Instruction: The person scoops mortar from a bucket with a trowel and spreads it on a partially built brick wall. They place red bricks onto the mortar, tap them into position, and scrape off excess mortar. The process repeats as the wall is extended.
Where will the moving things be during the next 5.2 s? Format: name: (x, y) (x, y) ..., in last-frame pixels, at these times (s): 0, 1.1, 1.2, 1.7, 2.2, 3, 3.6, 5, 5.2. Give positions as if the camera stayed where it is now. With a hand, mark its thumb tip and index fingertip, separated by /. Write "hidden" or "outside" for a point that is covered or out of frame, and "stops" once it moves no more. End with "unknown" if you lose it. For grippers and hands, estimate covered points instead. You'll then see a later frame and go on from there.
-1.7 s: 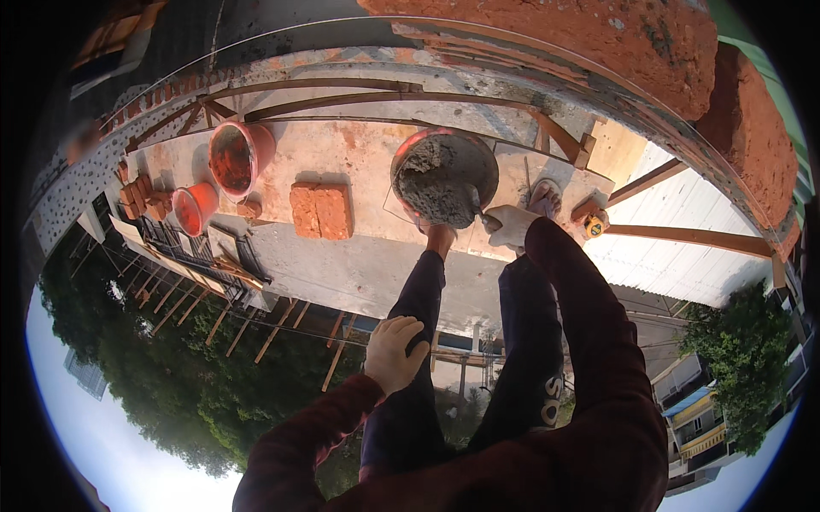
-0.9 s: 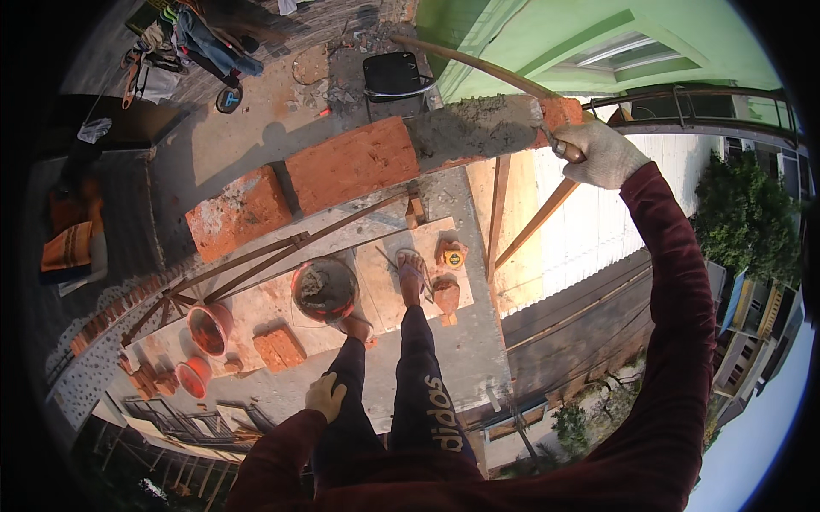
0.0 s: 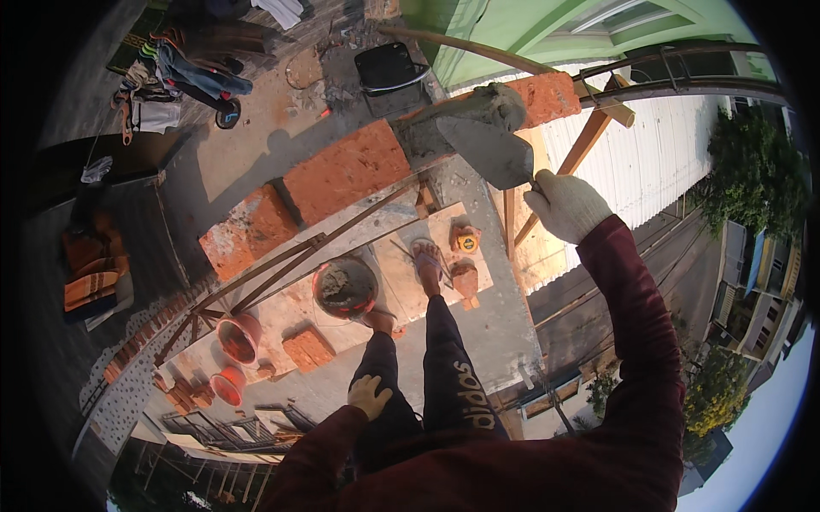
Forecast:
steel trowel with wooden handle: (497, 156) (466, 171) (458, 176) (446, 72) (568, 159) (429, 252) (377, 270) (384, 315) (407, 278)
left hand: (390, 392)/(378, 376) (393, 394)/(381, 377) (394, 393)/(382, 377) (394, 394)/(382, 379) (390, 392)/(380, 378) (379, 391)/(372, 381) (386, 391)/(376, 380) (367, 387)/(360, 376) (357, 390)/(351, 377)
right hand: (531, 193)/(545, 192) (493, 194)/(497, 216) (485, 200)/(495, 221) (524, 104)/(512, 88) (585, 225)/(595, 215) (456, 280)/(463, 268) (390, 287)/(391, 283) (407, 357)/(410, 342) (406, 344)/(415, 325)

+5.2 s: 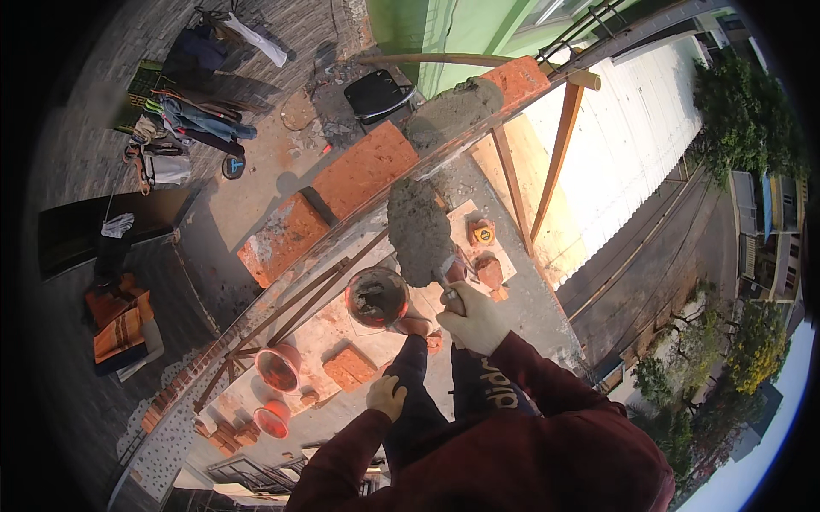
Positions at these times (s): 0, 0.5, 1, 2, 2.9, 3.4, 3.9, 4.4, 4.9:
steel trowel with wooden handle: (432, 256) (475, 146) (477, 108) (511, 131) (532, 113) (526, 90) (553, 58) (509, 139) (446, 165)
left hand: (403, 389)/(395, 378) (380, 406)/(370, 394) (401, 393)/(393, 386) (391, 428)/(393, 423) (394, 426)/(397, 424) (413, 419)/(416, 414) (415, 414)/(416, 409) (420, 408)/(403, 393) (420, 417)/(403, 399)
right hand: (442, 316)/(447, 300) (481, 123)/(470, 116) (498, 139)/(478, 152) (521, 155)/(517, 173) (547, 132)/(548, 140) (569, 138)/(567, 119) (580, 82)/(582, 79) (515, 164)/(494, 171) (451, 191)/(432, 197)

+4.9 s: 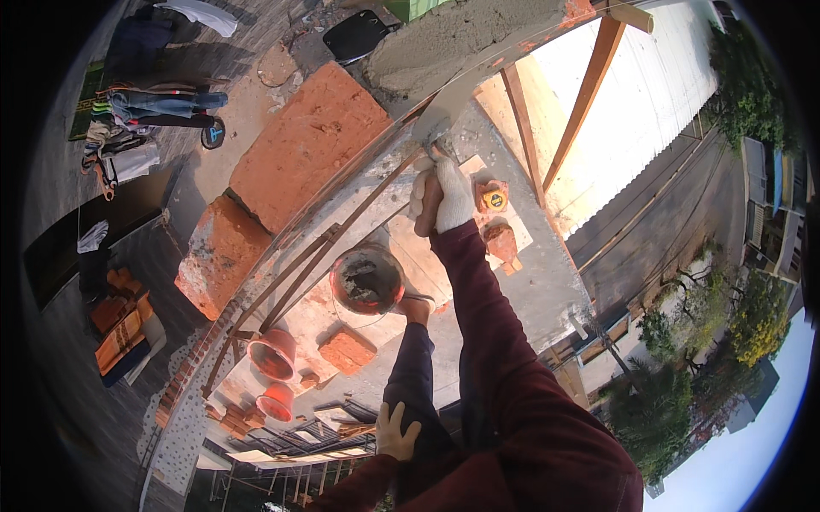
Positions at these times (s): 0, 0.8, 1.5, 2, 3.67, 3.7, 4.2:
steel trowel with wooden handle: (438, 122) (383, 290) (378, 269) (385, 279) (262, 296) (286, 279) (412, 327)
red clay brick: (355, 346) (355, 346) (349, 340) (359, 340) (247, 352) (219, 323) outside
left hand: (419, 426)/(400, 404) (376, 353)/(358, 358) (364, 331)/(352, 352) (364, 338)/(362, 335) (267, 370)/(244, 299) (254, 374)/(238, 305) (433, 42)/outside
right hand: (447, 159)/(420, 168) (410, 306)/(419, 315) (400, 288)/(414, 294) (411, 302)/(418, 303) (324, 438)/(334, 375) (321, 438)/(331, 379) (399, 378)/(409, 380)

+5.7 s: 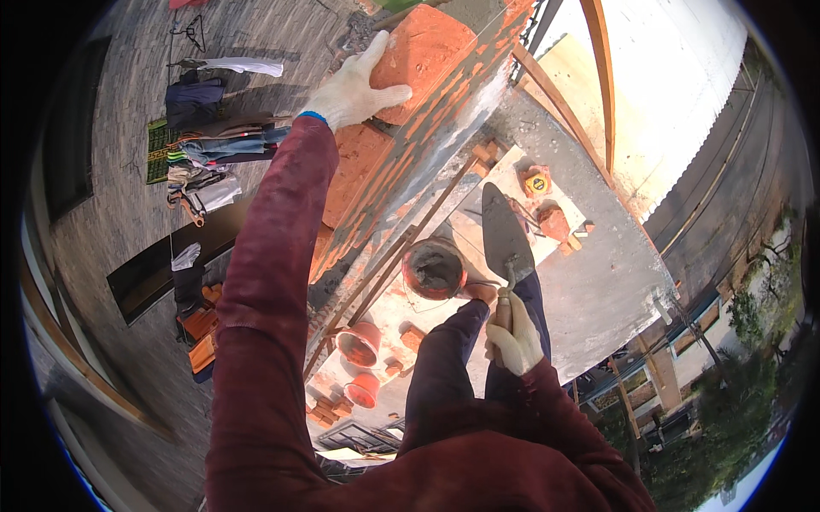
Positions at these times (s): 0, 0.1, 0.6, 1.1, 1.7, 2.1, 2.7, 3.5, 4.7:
steel trowel with wooden handle: (506, 243) (527, 207) (453, 34) (431, 37) (429, 55) (397, 63) (426, 50) (444, 40) (450, 134)
red clay brick: (420, 60) (429, 58) (427, 62) (417, 69) (427, 63) (423, 61) (422, 66) (428, 59) (410, 82)
left hand: (408, 88)/(386, 32) (411, 93)/(392, 38) (419, 93)/(397, 39) (402, 108)/(362, 63) (400, 96)/(366, 65) (403, 101)/(367, 64) (403, 104)/(365, 64) (399, 88)/(385, 47) (398, 92)/(412, 48)
right hand: (493, 326)/(498, 302) (520, 299)/(542, 257) (463, 89)/(473, 69) (449, 100)/(455, 78) (444, 105)/(452, 90) (422, 133)/(436, 119) (433, 99)/(447, 87) (444, 68)/(454, 43) (472, 135)/(437, 159)

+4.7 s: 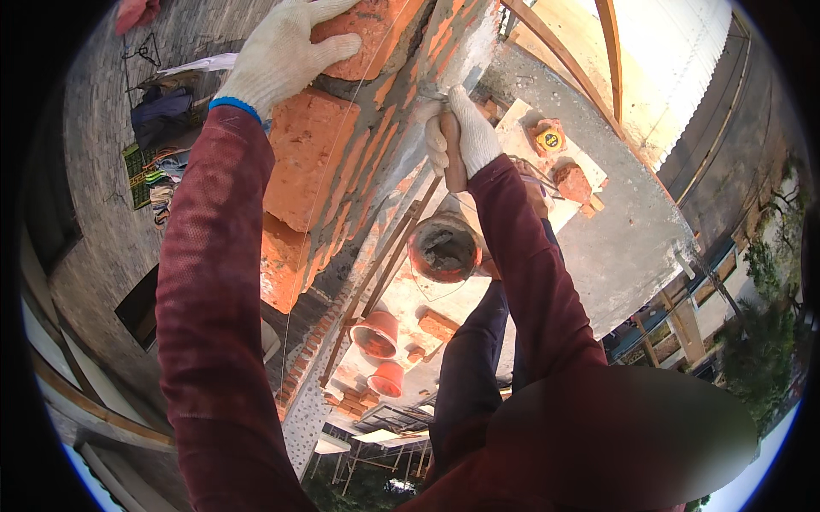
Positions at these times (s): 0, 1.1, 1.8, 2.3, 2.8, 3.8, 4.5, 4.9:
steel trowel with wooden handle: (433, 90) (366, 135) (405, 263) (453, 249) (445, 223) (476, 235) (462, 280) (374, 145)
red clay brick: (365, 31) (360, 37) (368, 5) stops
left hand: (349, 44)/outside (349, 37)/outside (297, 364)/(322, 361) (459, 310)/(454, 304) (438, 264)/(440, 259) (450, 266)/(448, 259) (436, 309)/(446, 309) (436, 371)/(445, 369)
right hand: (462, 86)/(422, 123) (383, 183)/(370, 211) (435, 307)/(434, 309) (489, 255)/(486, 245) (461, 221)/(453, 214) (506, 246)/(501, 239) (509, 308)/(508, 294) (403, 264)/(421, 241)

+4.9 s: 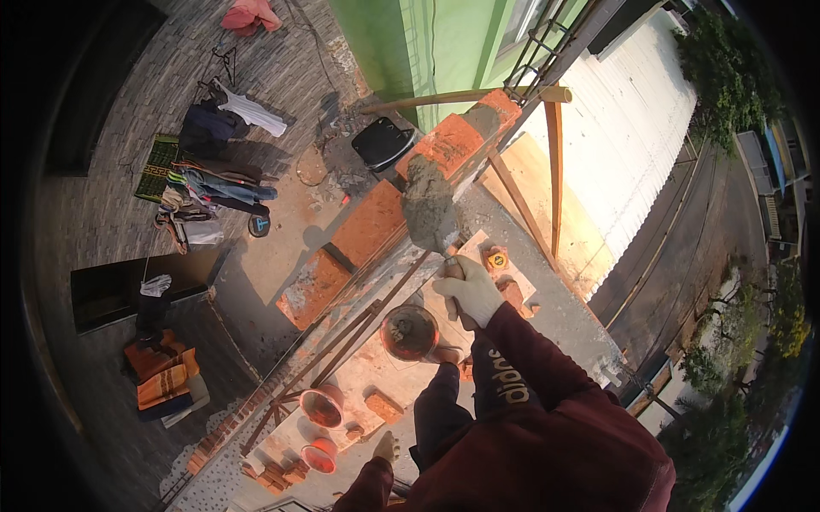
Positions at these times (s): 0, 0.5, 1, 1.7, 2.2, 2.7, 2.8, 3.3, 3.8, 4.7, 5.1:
steel trowel with wooden handle: (438, 228) (496, 153) (521, 166) (519, 141) (507, 152) (515, 166) (516, 162) (471, 232) (412, 320) (430, 339) (441, 340)
left hand: (388, 430)/(393, 432) (365, 445)/(368, 446) (380, 429)/(386, 431) (391, 437)/(392, 435) (392, 436)/(393, 434) (393, 433)/(394, 432) (394, 432)/(396, 432) (416, 424)/(417, 422) (477, 401)/(454, 398) (469, 414)/(451, 408) (445, 410)/(427, 405)
right hand: (437, 283)/(444, 278) (499, 131)/(484, 124) (522, 185)/(513, 194) (524, 156)/(532, 166) (514, 166)/(522, 179) (531, 190)/(517, 199) (526, 180)/(509, 184) (485, 252)/(474, 267) (431, 316)/(433, 313) (448, 342)/(446, 339) (485, 348)/(479, 342)

